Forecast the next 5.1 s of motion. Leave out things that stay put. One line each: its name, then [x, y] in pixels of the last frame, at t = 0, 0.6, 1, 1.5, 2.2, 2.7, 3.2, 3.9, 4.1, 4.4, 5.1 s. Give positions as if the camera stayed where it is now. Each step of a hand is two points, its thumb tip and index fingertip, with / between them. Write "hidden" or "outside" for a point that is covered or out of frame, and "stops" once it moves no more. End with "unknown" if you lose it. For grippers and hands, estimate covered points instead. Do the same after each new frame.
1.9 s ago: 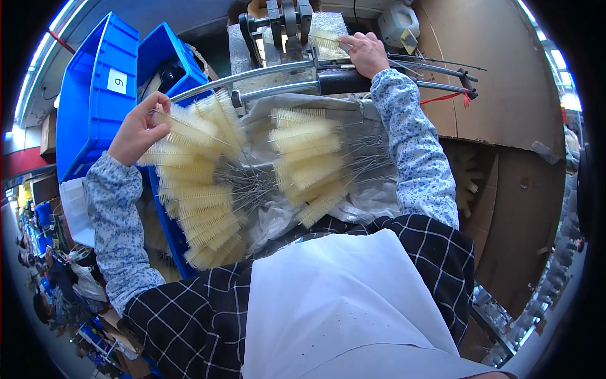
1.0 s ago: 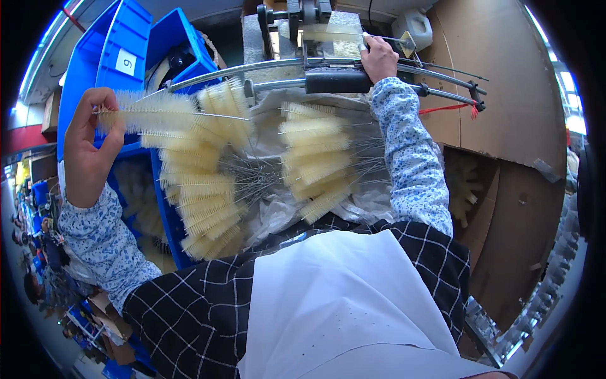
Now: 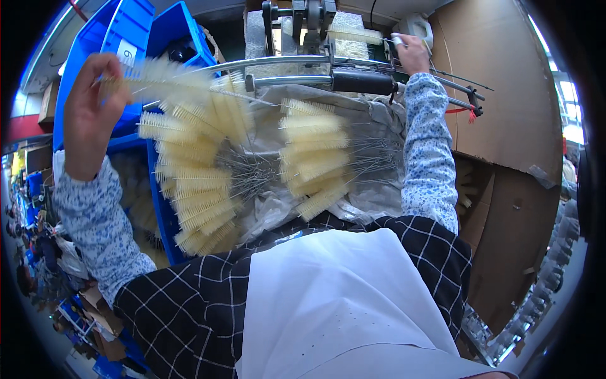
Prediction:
cream bottle brush with wire handle: [363, 36] [325, 103] [325, 103] [325, 103] [325, 103] [325, 103] [325, 103] hidden hidden hidden hidden
cream bottle brush with wire handle: [175, 85] [318, 57] [358, 41] [353, 40] [360, 36] [301, 32] [351, 34] [319, 106] hidden hidden hidden
cream bottle brush with wire handle: hidden hidden [182, 131] [174, 126] [153, 115] [149, 111] [160, 109] [290, 61] [312, 60] [393, 18] [351, 40]
sliding metal carriage with black grip: [363, 81] [360, 82] [357, 82] [357, 82] [356, 82] [290, 80] [350, 81] [365, 81] stops
left hand: [122, 93]/[124, 65] [297, 59]/[294, 45] [162, 131]/[164, 104] [143, 127]/[147, 107] [88, 127]/[85, 89] [87, 128]/[89, 88] [95, 119]/[95, 88] [267, 38]/[272, 23] [298, 41]/[299, 21] [213, 79]/[211, 39] [175, 122]/[182, 104]
right hand: [395, 40]/[396, 34] [342, 80]/[331, 65] [371, 52]/[366, 42] [367, 48]/[358, 39] [380, 52]/[384, 39] [326, 47]/[328, 38] [376, 51]/[376, 41] [387, 76]/[377, 63] [311, 80]/[298, 64] [386, 26]/[380, 11] [364, 48]/[359, 40]

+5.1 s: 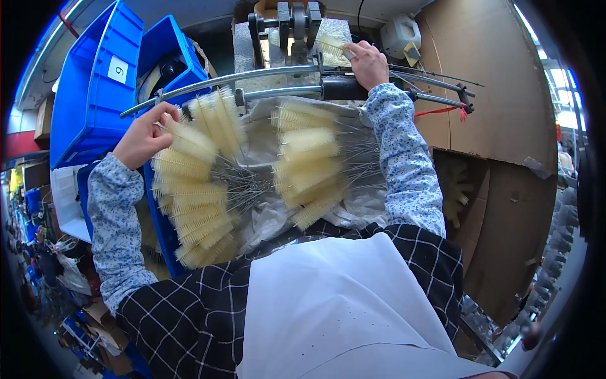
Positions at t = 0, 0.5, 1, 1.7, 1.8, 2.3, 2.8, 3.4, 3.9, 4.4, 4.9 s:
cream bottle brush with wire handle: [336, 46] [338, 41] [335, 40] [300, 41] [322, 40] [361, 44] [310, 114] stops
cream bottle brush with wire handle: [192, 140] [178, 118] [152, 121] [150, 113] [149, 111] [220, 83] [305, 71] [332, 47] [332, 43] [347, 42] [310, 40]
cream bottle brush with wire handle: hidden hidden hidden hidden hidden hidden [229, 136] [222, 124] [203, 117] [198, 112] [185, 112]
sliding metal carriage with black grip: [346, 88] [346, 88] [334, 89] [297, 90] [321, 88] [356, 89] [343, 88] [343, 88] [343, 88] [351, 89] [308, 88]
left hand: [167, 140]/[173, 122] [124, 120]/[127, 97] [87, 130]/[88, 97] [84, 122]/[85, 91] [84, 116]/[85, 85] [156, 67]/[166, 44] [273, 73]/[275, 53] [203, 114]/[206, 100] [179, 107]/[179, 87] [170, 106]/[172, 84] [159, 108]/[158, 83]
right hand: [350, 53]/[344, 45] [350, 47]/[347, 34] [358, 54]/[360, 43] [332, 54]/[330, 47] [354, 57]/[354, 47] [396, 54]/[392, 48] [325, 82]/[317, 72] [347, 53]/[340, 45] [347, 48]/[336, 41] [370, 56]/[375, 41] [336, 55]/[336, 44]

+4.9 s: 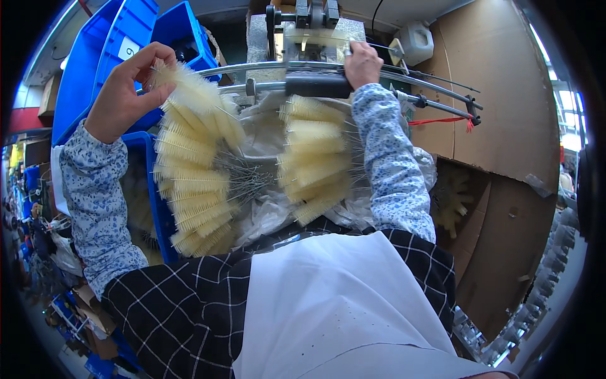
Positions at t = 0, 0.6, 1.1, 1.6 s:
cream bottle brush with wire handle: [324, 38] [338, 40] [374, 48] [396, 63]
cream bottle brush with wire handle: [197, 96] [199, 112] [202, 123] hidden
sliding metal carriage with black grip: [318, 85] [332, 87] [367, 91] [370, 94]
left hand: [170, 91]/[171, 65] [173, 106]/[172, 90] [177, 123]/[179, 105] [271, 108]/[276, 92]
right hand: [348, 55]/[350, 45] [364, 56]/[363, 47] [410, 59]/[404, 53] [434, 95]/[431, 88]

